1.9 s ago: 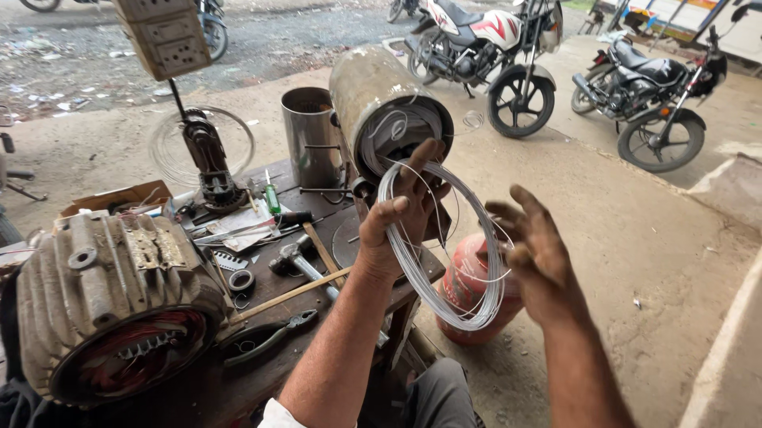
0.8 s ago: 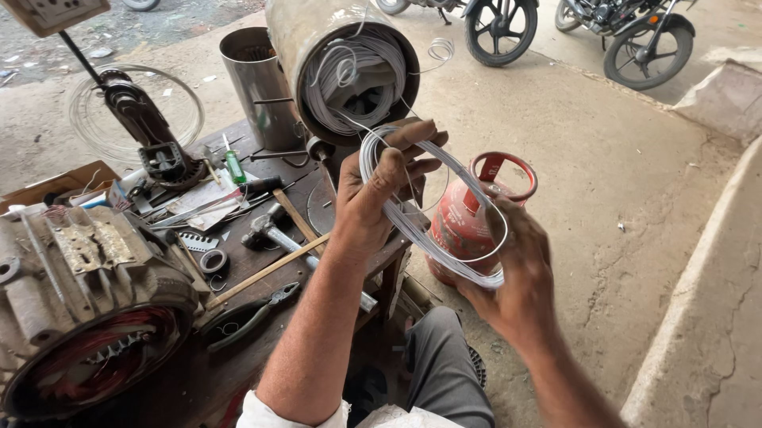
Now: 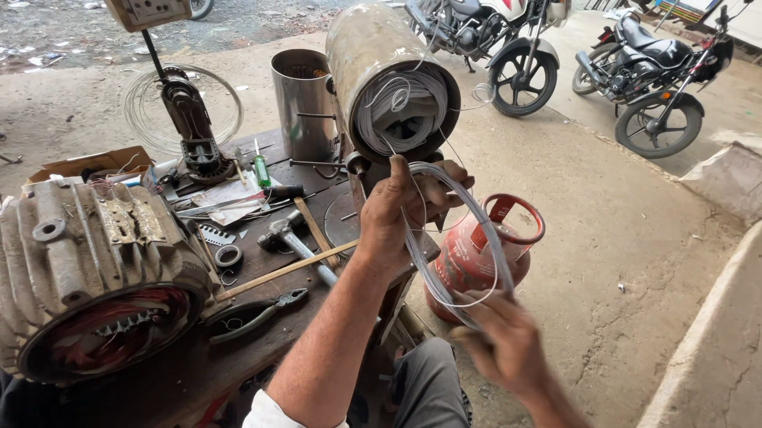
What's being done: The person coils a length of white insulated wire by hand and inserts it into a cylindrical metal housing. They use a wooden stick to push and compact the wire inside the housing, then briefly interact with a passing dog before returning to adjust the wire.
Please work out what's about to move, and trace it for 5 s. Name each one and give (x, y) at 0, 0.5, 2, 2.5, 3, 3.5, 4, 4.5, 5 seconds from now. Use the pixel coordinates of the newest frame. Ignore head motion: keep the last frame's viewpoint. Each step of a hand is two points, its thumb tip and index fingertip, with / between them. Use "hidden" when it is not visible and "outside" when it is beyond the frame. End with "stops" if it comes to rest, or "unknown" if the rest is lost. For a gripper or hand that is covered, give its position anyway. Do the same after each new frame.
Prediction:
coil of white insulated wire: (456, 241) (455, 250) (448, 262) (467, 266) (471, 265) (463, 268) (416, 183) (428, 219) (450, 265)
left hand: (390, 160)/(437, 201) (390, 163)/(457, 176) (404, 165)/(437, 182) (403, 212)/(416, 213) (337, 201)/(392, 206) (395, 168)/(430, 193) (306, 85)/(347, 124) (364, 107)/(389, 141) (419, 168)/(444, 140)
right hand: (457, 328)/(464, 300) (485, 234)/(477, 226) (430, 190)/(421, 166) (453, 185)/(441, 168) (449, 174)/(431, 156) (423, 169)/(414, 138) (485, 191)/(450, 177) (466, 199)/(462, 168) (477, 234)/(475, 216)

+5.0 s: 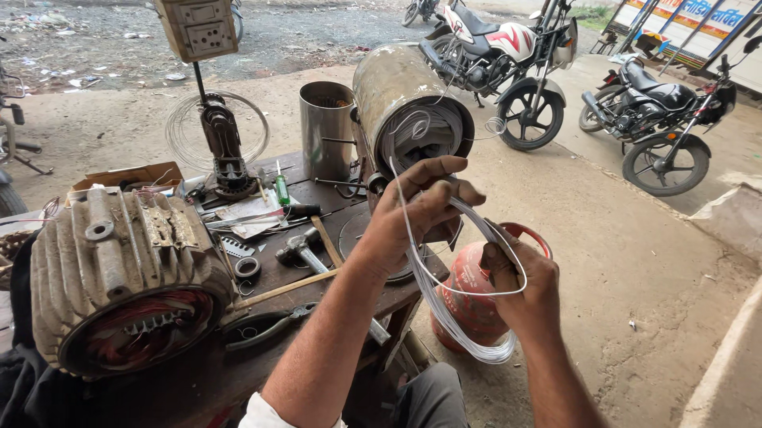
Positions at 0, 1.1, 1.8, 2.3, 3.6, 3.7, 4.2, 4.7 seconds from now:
coil of white insulated wire: (466, 273) (435, 291) (459, 250) (456, 219) (431, 217) (438, 224) (450, 240) (453, 236)
left hand: (442, 183)/(463, 162) (430, 165)/(436, 170) (413, 186)/(402, 163) (424, 200)/(389, 162) (398, 191)/(400, 148) (401, 187)/(411, 144) (403, 184)/(403, 136) (407, 185)/(395, 120)
right hand: (489, 248)/(488, 232) (481, 282)/(477, 252) (461, 202)/(467, 192) (456, 159)/(455, 148) (452, 165)/(450, 153) (457, 164)/(452, 151) (464, 191)/(465, 176) (462, 189)/(465, 177)

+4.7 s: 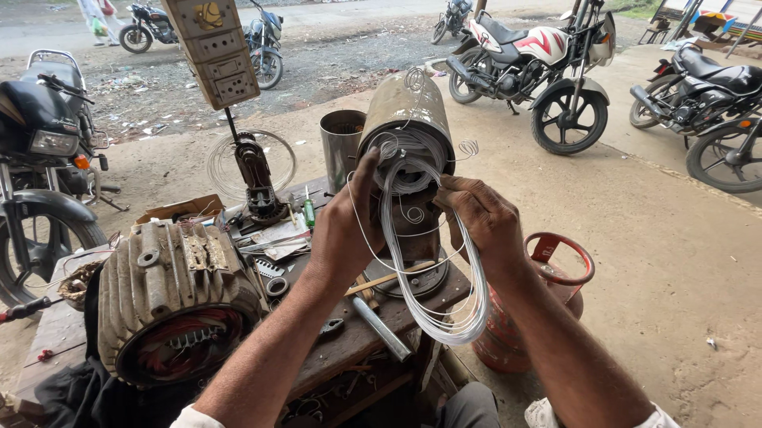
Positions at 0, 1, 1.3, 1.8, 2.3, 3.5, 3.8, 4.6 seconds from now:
coil of white insulated wire: (435, 251) (411, 239) (403, 241) (405, 236) (424, 238) (409, 231) (409, 242) (397, 234)
left hand: (390, 204)/(367, 146) (372, 216)/(359, 194) (372, 220)/(352, 196) (364, 207)/(365, 181) (389, 201)/(391, 180) (382, 192)/(382, 176) (385, 218)/(393, 178) (369, 215)/(387, 178)
right hand: (442, 204)/(442, 193) (404, 199)/(396, 166) (395, 195)/(389, 152) (418, 176)/(417, 160) (436, 176)/(438, 165) (427, 181)/(432, 183) (426, 191)/(429, 186) (419, 192)/(416, 180)

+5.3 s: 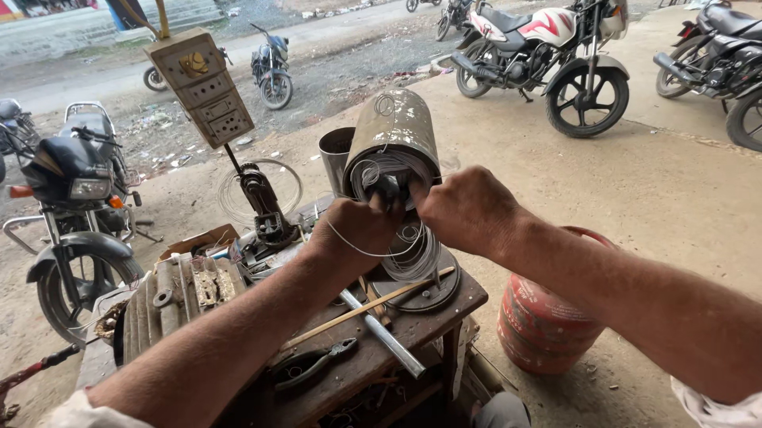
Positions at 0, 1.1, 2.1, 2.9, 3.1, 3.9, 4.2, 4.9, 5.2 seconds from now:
coil of white insulated wire: (410, 241) (404, 233) (399, 239) (399, 225) (401, 216) (390, 228) (395, 226) (381, 224) (373, 226)
cylindrical metal motor housing with chipped paint: (394, 145) (394, 145) (394, 145) (394, 145) (394, 145) (383, 156) (395, 153) (400, 156) (386, 157)
left hand: (384, 223)/(395, 194) (380, 223)/(377, 217) (372, 250)/(375, 229) (368, 237)/(360, 217) (372, 225)/(367, 210) (337, 223)/(286, 175) (359, 200)/(345, 136) (393, 171)/(411, 117) (338, 195)/(345, 142)
right hand: (431, 200)/(427, 188) (426, 202)/(432, 205) (412, 220)/(393, 190) (418, 197)/(419, 184) (423, 189)/(434, 187) (411, 213)/(411, 210) (428, 210)/(436, 217) (386, 251)/(389, 207) (363, 236)/(369, 214)

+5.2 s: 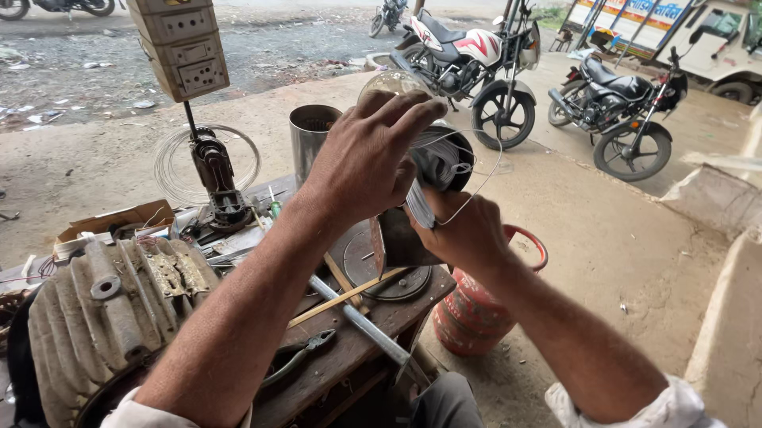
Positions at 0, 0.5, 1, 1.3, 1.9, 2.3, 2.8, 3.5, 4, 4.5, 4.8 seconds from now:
coil of white insulated wire: (420, 200) (439, 192) (424, 195) (418, 199) (414, 198) (412, 195) (418, 195) (404, 190) (411, 192) (406, 190) (408, 186)
left hand: (405, 161)/(437, 104) (453, 140)/(445, 117) (459, 120)/(436, 125) (452, 117)/(439, 80) (441, 115)/(425, 66) (442, 112)/(426, 78) (447, 116)/(427, 69) (444, 114)/(423, 68) (441, 116)/(419, 63) (436, 116)/(419, 83) (434, 115)/(421, 85)
right hand: (407, 210)/(416, 187) (434, 204)/(447, 204) (413, 208)/(432, 209) (429, 211)/(433, 210) (418, 218)/(434, 212) (411, 219)/(423, 206) (431, 217)/(424, 204) (402, 211)/(420, 207) (418, 208)/(417, 186) (406, 207)/(419, 182) (409, 203)/(411, 193)

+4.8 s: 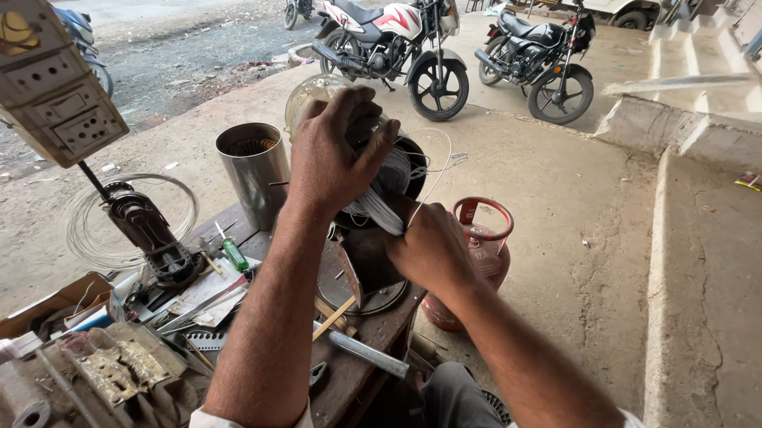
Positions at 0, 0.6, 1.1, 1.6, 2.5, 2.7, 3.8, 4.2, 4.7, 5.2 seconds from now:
coil of white insulated wire: (380, 207) (371, 193) (377, 195) (381, 193) (379, 177) (390, 200) (425, 184) (425, 194) (436, 202) (419, 206)
cylindrical metal motor housing with chipped paint: (355, 143) (347, 139) (360, 142) (364, 146) (358, 136) (367, 148) (375, 140) (380, 144) (373, 152) (373, 152)
left hand: (393, 128)/(368, 95) (383, 120)/(362, 92) (394, 123)/(370, 91) (390, 123)/(366, 93) (384, 126)/(362, 98) (387, 143)/(363, 101) (356, 174)/(335, 128) (364, 175)/(346, 133) (384, 220)/(391, 220) (381, 250)/(407, 188)
right hand: (386, 226)/(384, 213) (383, 212)/(395, 200) (387, 229)/(391, 217) (381, 220)/(387, 205) (375, 204)/(386, 202) (375, 221)/(382, 202) (374, 201)/(384, 211) (375, 217)/(381, 214) (388, 255)/(390, 238) (409, 250)/(442, 211)

